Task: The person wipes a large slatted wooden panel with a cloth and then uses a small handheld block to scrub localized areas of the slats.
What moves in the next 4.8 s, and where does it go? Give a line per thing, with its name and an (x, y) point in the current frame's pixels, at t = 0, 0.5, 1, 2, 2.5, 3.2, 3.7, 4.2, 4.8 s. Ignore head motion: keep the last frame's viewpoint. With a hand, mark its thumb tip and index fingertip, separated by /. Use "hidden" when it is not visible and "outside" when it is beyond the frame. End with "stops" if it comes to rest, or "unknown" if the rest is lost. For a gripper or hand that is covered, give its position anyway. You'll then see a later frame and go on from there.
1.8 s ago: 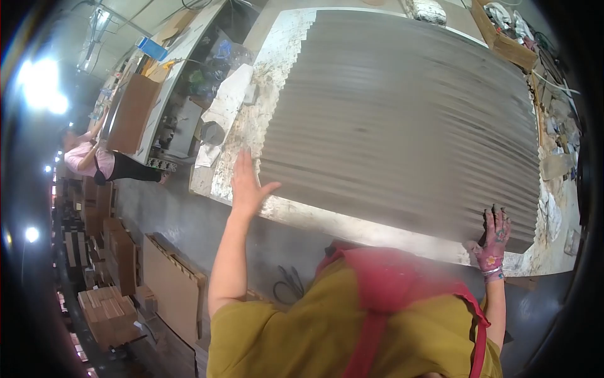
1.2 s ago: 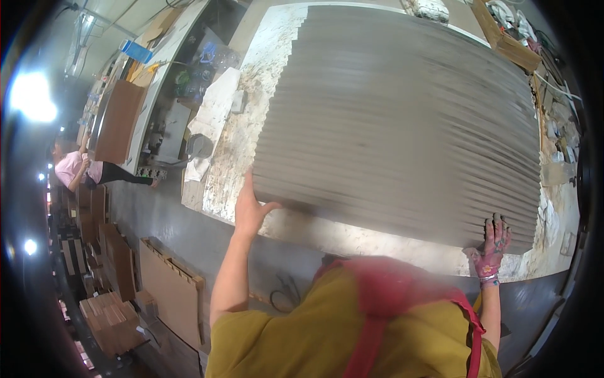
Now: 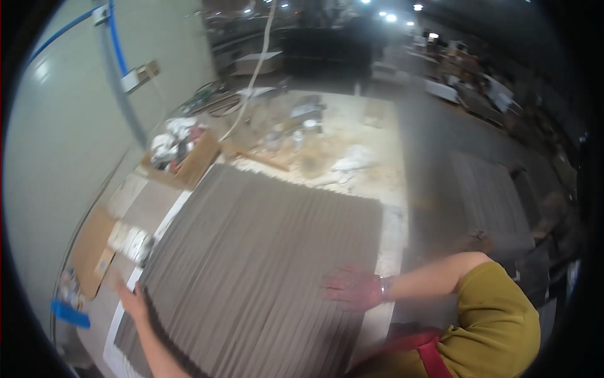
gray-brown slatted wooden panel: (264, 274) (262, 273) (274, 289) (266, 295) (283, 290) (284, 286) (284, 284) (264, 313) (261, 338)
clear plastic bottle with white cap: (311, 146) (311, 146) (311, 146) (311, 146) (311, 146) (308, 150) (319, 132) hidden hidden
left hand: (136, 285)/(120, 280) (156, 283)/(151, 292) (174, 300)/(167, 302) (227, 338)/(201, 335) (321, 359)/(286, 360) (350, 364)/(322, 361) (350, 363)/(322, 358) (371, 365)/(368, 365) (353, 360)/(357, 356)
right hand: (343, 308)/(323, 294) (338, 306)/(324, 283) (349, 299)/(338, 281) (343, 299)/(333, 279) (341, 148)/(339, 119) (300, 131)/(299, 119) (304, 118)/(299, 101) (227, 208)/(216, 198) (199, 240)/(203, 233)

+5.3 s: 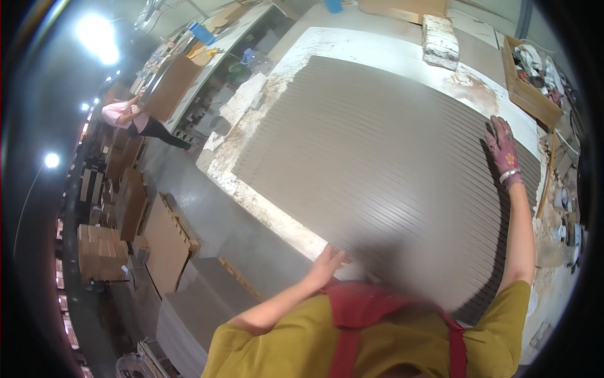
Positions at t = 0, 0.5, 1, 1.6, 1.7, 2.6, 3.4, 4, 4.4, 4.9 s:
gray-brown slatted wooden panel: (387, 170) (390, 171) (396, 171) (368, 191) (369, 201) (399, 235) (405, 276) (371, 245) (363, 222) (371, 204)
left hand: (341, 252)/(342, 253) (344, 251)/(345, 255) (347, 258)/(343, 260) (311, 270)/(309, 267) (303, 271)/(303, 265) (321, 229)/(321, 225) (344, 219)/(352, 198) (303, 144)/(307, 134) (299, 134)/(288, 123) (296, 135)/(285, 124)
right hand: (490, 136)/(495, 119) (500, 137)/(505, 123) (481, 127)/(490, 132) (485, 186)/(496, 192) (484, 203)/(494, 208) (478, 310)/(481, 320) (451, 349)/(453, 352) (330, 347)/(353, 342) (292, 333)/(318, 316) (334, 325)/(327, 314)

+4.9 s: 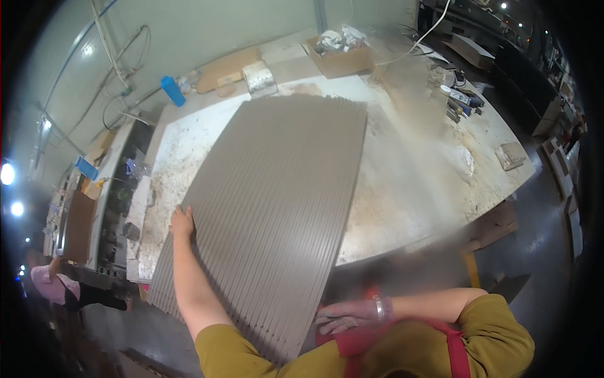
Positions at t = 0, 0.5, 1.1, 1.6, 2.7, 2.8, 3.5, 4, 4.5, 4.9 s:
gray-brown slatted wooden panel: (269, 213) (275, 203) (295, 186) (307, 179) (311, 167) (311, 159) (257, 159) (252, 157) (286, 163) (314, 153)
left hand: (189, 208)/(178, 207) (204, 177)/(196, 185) (220, 163)/(209, 170) (250, 131)/(239, 134) (269, 112)/(263, 111) (273, 109)/(267, 108) (225, 166)/(219, 153) (165, 220)/(168, 217) (164, 231)/(160, 229) (157, 228)/(160, 226)
right hand: (325, 311)/(316, 317) (341, 248)/(337, 262) (343, 249)/(334, 267) (312, 268)/(310, 271) (290, 265)/(287, 267) (289, 260)/(286, 262) (293, 211)/(282, 221) (294, 200)/(282, 214) (454, 160)/(456, 151) (443, 144)/(431, 148)

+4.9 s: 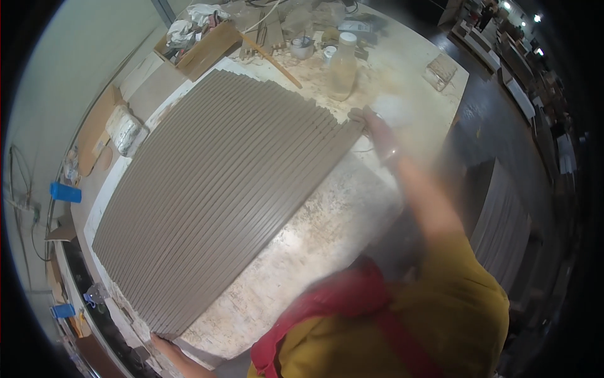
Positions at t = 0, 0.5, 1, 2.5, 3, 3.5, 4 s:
gray-brown slatted wooden panel: (222, 189) (213, 194) (216, 195) (181, 221) (174, 231) (173, 229) (193, 213)
left hand: (150, 332)/(151, 327) (151, 333)/(154, 326) (152, 335)/(154, 329) (135, 300)/(137, 296) (103, 259)/(108, 256) (104, 247)/(102, 247) (99, 231)/(99, 228)
right hand: (368, 107)/(351, 111) (359, 114)/(345, 120) (357, 113)/(344, 119) (327, 87)/(321, 96) (151, 130)/(145, 115) (163, 126)/(174, 120) (167, 127)/(172, 119)

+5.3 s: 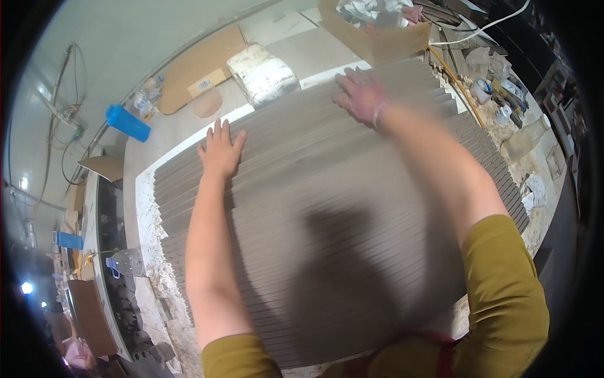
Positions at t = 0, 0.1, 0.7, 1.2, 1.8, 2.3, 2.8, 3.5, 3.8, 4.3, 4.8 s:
gray-brown slatted wooden panel: (335, 213) (332, 211) (337, 217) (342, 231) (338, 239) (348, 231) (356, 253) (380, 238) (372, 229) (346, 238) (335, 230)
left hand: (243, 135)/(223, 123) (235, 144)/(213, 126) (252, 223)/(227, 198) (260, 293)/(231, 270) (199, 304)/(171, 295) (211, 325)/(201, 316) (211, 340)/(198, 332) (208, 350)/(206, 340) (169, 297)/(174, 291) (189, 296)/(189, 295) (177, 267)/(179, 270)
right hand: (339, 99)/(340, 77) (353, 108)/(350, 80) (412, 157)/(408, 129) (470, 168)/(477, 140) (496, 171)/(501, 150) (506, 185)/(507, 171) (511, 197)/(516, 179) (513, 224)/(512, 215) (501, 166)/(500, 158) (492, 158)/(493, 158) (477, 138)/(478, 137)

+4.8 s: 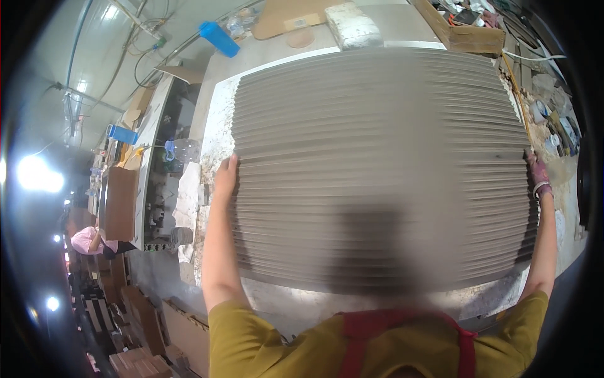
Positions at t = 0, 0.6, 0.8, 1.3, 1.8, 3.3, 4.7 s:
gray-brown slatted wooden panel: (382, 165) (379, 161) (380, 159) (380, 156) (401, 166) (390, 184) (384, 170)
left hand: (235, 155)/(234, 162) (241, 121)/(238, 129) (250, 121)/(244, 135) (243, 114)/(241, 126) (262, 124)/(250, 111) (233, 197)/(235, 199) (249, 139)/(229, 145)
right hand: (526, 152)/(528, 155) (522, 118)/(525, 120) (521, 122)/(525, 129) (506, 106)/(509, 116) (513, 146)/(520, 129) (539, 199)/(540, 192) (521, 143)/(527, 146)

